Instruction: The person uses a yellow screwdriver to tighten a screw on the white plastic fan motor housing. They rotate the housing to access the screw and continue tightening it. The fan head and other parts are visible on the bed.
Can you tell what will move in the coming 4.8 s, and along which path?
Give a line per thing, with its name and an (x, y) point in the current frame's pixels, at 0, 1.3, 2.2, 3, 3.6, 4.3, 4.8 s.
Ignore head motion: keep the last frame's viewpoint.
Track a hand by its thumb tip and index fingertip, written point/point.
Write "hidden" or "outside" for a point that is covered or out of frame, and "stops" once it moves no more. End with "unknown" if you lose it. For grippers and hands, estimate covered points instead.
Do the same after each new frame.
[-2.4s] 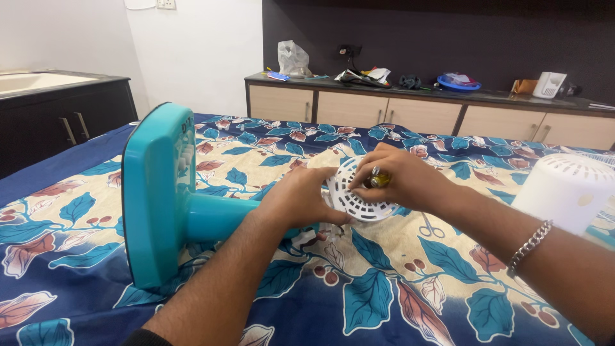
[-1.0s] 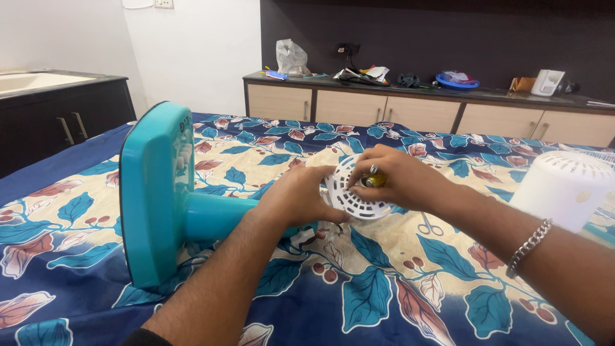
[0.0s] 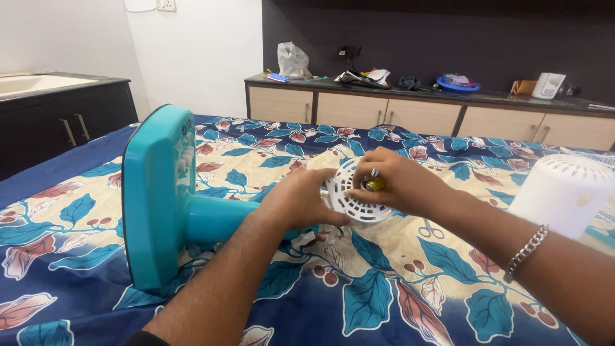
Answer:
yellow screwdriver: (374, 183) (389, 146) (366, 157) (362, 154) (359, 160) (358, 176) (352, 180)
right hand: (353, 200)/(358, 189) (378, 160)/(372, 152) (358, 169)/(362, 157) (351, 169)/(369, 155) (350, 179)/(344, 136) (366, 171)/(343, 143) (357, 187)/(336, 164)

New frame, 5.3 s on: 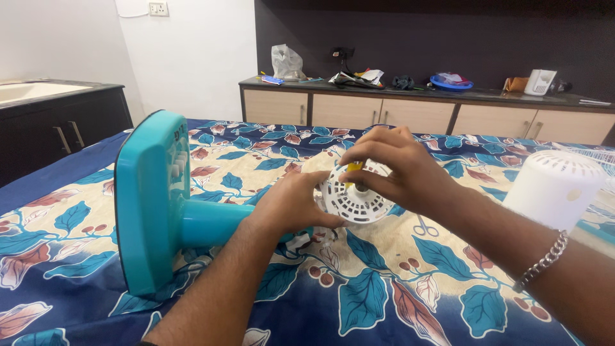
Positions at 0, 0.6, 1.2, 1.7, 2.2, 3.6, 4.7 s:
yellow screwdriver: (354, 170) (351, 172) (350, 175) (336, 178) (353, 172) (446, 172) hidden
teal table fan body with motor: (218, 223) (218, 223) (219, 222) (219, 223) (220, 222) (218, 224) (239, 238)
left hand: (340, 229)/(327, 178) (338, 229)/(328, 180) (339, 228)/(327, 177) (340, 230)/(326, 181) (340, 230)/(331, 177) (342, 233)/(331, 175) (417, 241)/(401, 231)
right hand: (350, 183)/(345, 165) (356, 179)/(343, 162) (356, 188)/(335, 157) (337, 193)/(324, 172) (359, 183)/(343, 161) (434, 174)/(434, 157) (383, 183)/(337, 177)

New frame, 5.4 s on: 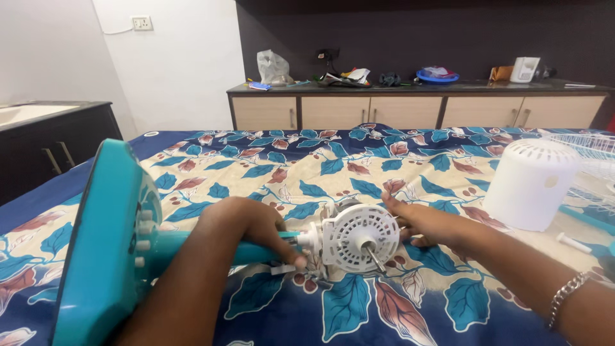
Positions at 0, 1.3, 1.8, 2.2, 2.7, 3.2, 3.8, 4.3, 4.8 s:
teal table fan body with motor: (197, 249) (224, 152) (215, 186) (205, 216) stops
white plastic motor cover: (531, 184) (531, 184) (531, 184) (531, 184) (531, 184) (531, 184) (524, 192) (487, 151) (374, 190)
left hand: (293, 268)/(275, 250) (278, 174)/(305, 134) (272, 201)/(302, 179) (257, 236)/(284, 207) (335, 270)/(334, 248) (397, 255)/(357, 238) (337, 221)/(325, 193) (315, 244)/(312, 177) (363, 242)/(318, 141)
right hand: (388, 195)/(383, 223) (364, 190)/(379, 148) (375, 219)/(374, 193) (377, 198)/(373, 190) (317, 248)/(310, 206) (364, 212)/(365, 188) (501, 165)/(545, 133) (509, 130)/(545, 116) (423, 158)/(389, 180)

